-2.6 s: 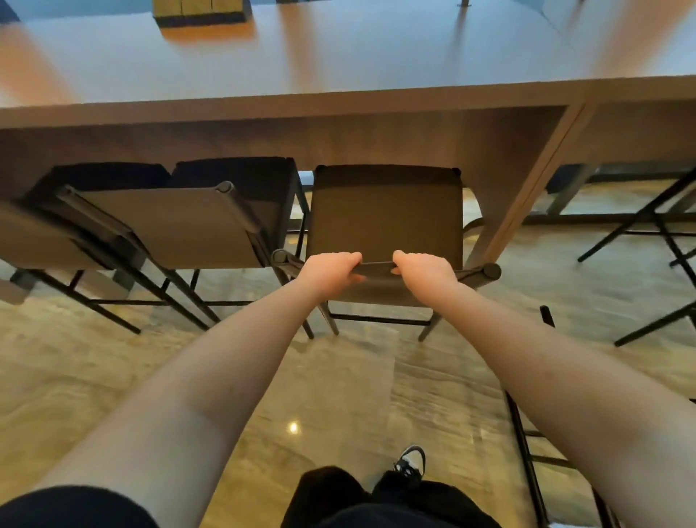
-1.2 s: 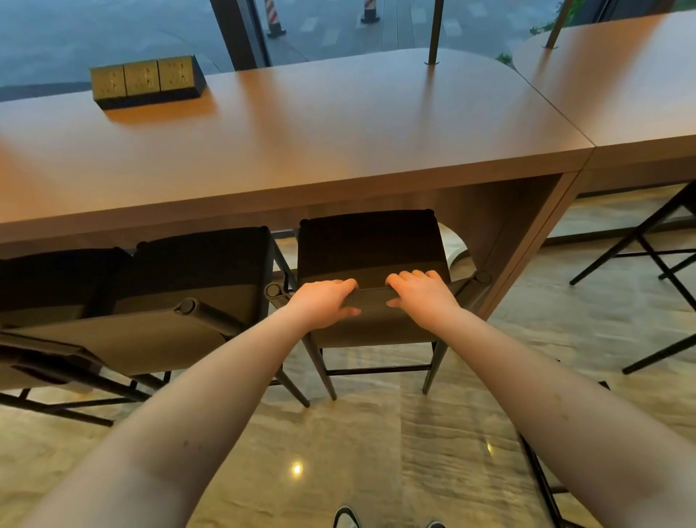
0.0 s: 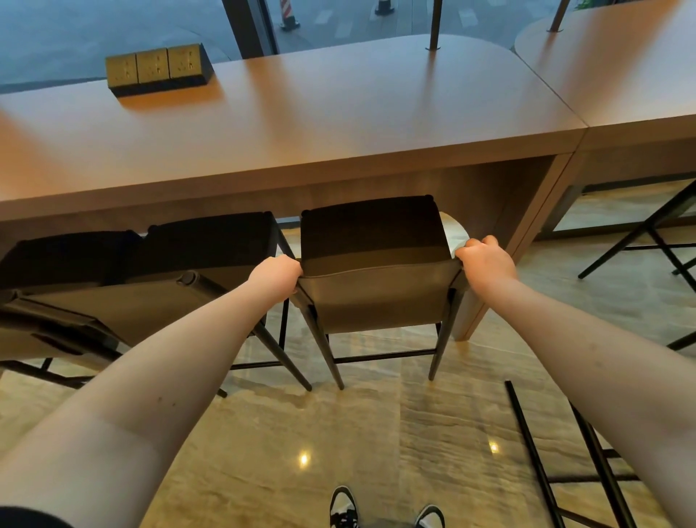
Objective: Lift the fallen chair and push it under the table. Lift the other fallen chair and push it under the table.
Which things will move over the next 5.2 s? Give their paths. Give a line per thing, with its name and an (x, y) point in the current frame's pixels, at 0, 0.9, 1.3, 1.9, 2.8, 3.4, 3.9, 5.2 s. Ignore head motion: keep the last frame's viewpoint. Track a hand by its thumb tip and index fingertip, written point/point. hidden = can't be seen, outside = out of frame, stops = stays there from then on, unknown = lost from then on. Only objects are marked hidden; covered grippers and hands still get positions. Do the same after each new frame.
brown bar chair with black legs: (376, 267) (388, 281) stops
left hand: (292, 284)/(294, 282) (346, 281)/(329, 248) (421, 323)/(395, 262) outside unknown
right hand: (471, 274)/(462, 258) (439, 259)/(450, 233) (504, 290)/(518, 254) unknown

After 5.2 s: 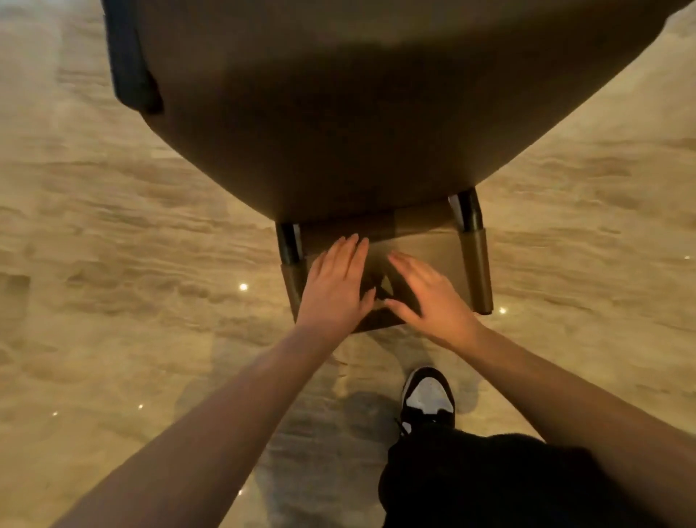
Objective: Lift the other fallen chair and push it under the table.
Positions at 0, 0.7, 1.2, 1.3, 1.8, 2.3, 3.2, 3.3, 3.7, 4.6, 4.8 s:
brown bar chair with black legs: (375, 142) (381, 166) (379, 156) (379, 150) outside outside hidden hidden hidden hidden hidden
left hand: (375, 289)/(362, 239) (369, 330)/(364, 280) (353, 334)/(370, 284) (348, 337)/(368, 283) (288, 282)/(336, 189) unknown
right hand: (384, 298)/(388, 252) (402, 327)/(391, 287) (417, 321)/(394, 280) (418, 323)/(393, 280) (457, 269)/(392, 180) unknown

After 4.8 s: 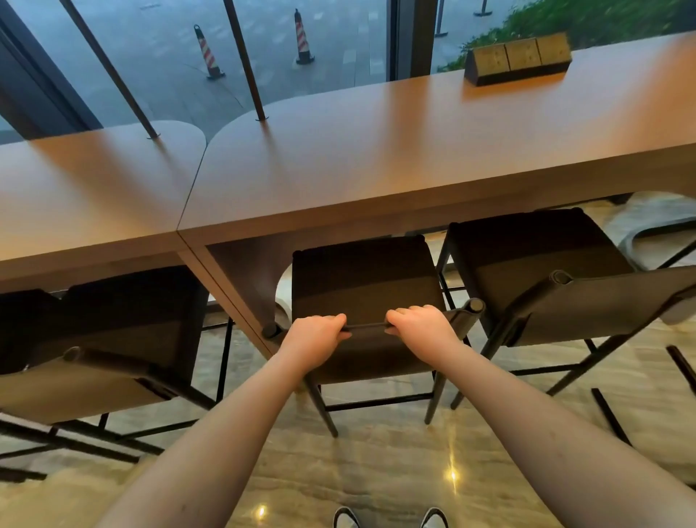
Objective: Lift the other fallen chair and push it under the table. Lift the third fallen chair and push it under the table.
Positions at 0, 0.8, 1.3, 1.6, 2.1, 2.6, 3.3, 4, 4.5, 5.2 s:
left hand: (349, 331)/(340, 330) (290, 340)/(293, 336) (299, 341)/(300, 338) (296, 341)/(297, 339) (301, 336)/(297, 332) (297, 335)/(296, 333) (300, 334)/(299, 323) (339, 327)/(314, 291) (434, 348)/(421, 289) unknown
right hand: (386, 327)/(387, 320) (457, 322)/(451, 308) (464, 317)/(456, 304) (462, 319)/(456, 304) (461, 305)/(456, 295) (457, 310)/(453, 301) (460, 310)/(455, 296) (445, 303)/(453, 276) (513, 342)/(527, 299) unknown

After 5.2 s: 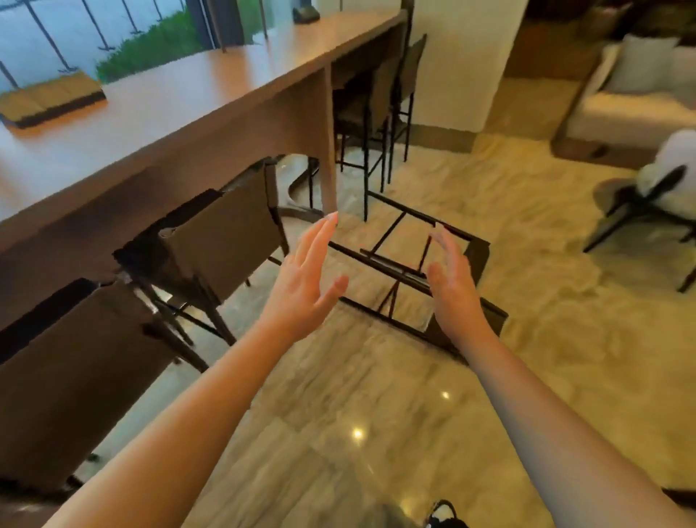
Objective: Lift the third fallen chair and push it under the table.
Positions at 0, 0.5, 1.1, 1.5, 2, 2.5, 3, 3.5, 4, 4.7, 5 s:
brown bar chair with black legs: (435, 283) (435, 283) (435, 283) (435, 283) (435, 283) (435, 283) (435, 283) (435, 283) (435, 283) (448, 313) (447, 312)
left hand: (350, 263)/(336, 211) (691, 266)/(660, 219) outside/(678, 186) (637, 149)/(612, 138) (566, 145)/(538, 135) (574, 160)/(542, 160) (577, 214)/(550, 216) (519, 289)/(501, 281) (493, 335)/(478, 326) (495, 352)/(481, 336) (494, 350)/(483, 337)
right hand: (431, 257)/(432, 227) outside outside (681, 158)/(665, 156) (590, 132)/(569, 132) (574, 138)/(549, 140) (583, 184)/(555, 190) (523, 268)/(506, 267) (493, 324)/(480, 318) (503, 339)/(484, 331) (504, 341)/(486, 336)

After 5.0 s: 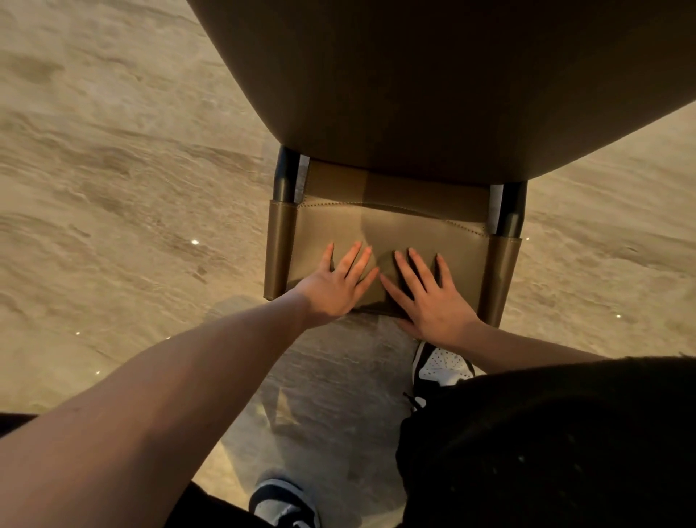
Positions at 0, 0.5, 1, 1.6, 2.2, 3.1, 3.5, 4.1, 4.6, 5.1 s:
brown bar chair with black legs: (408, 131) (407, 123) (409, 115) (420, 118) outside hidden hidden hidden hidden hidden
left hand: (353, 298)/(373, 258) (341, 304)/(379, 261) (336, 309)/(365, 258) (334, 304)/(378, 257) (378, 312)/(423, 236) unknown
right hand: (394, 321)/(386, 269) (408, 314)/(396, 261) (402, 324)/(397, 262) (426, 317)/(409, 258) (500, 312)/(475, 231) unknown

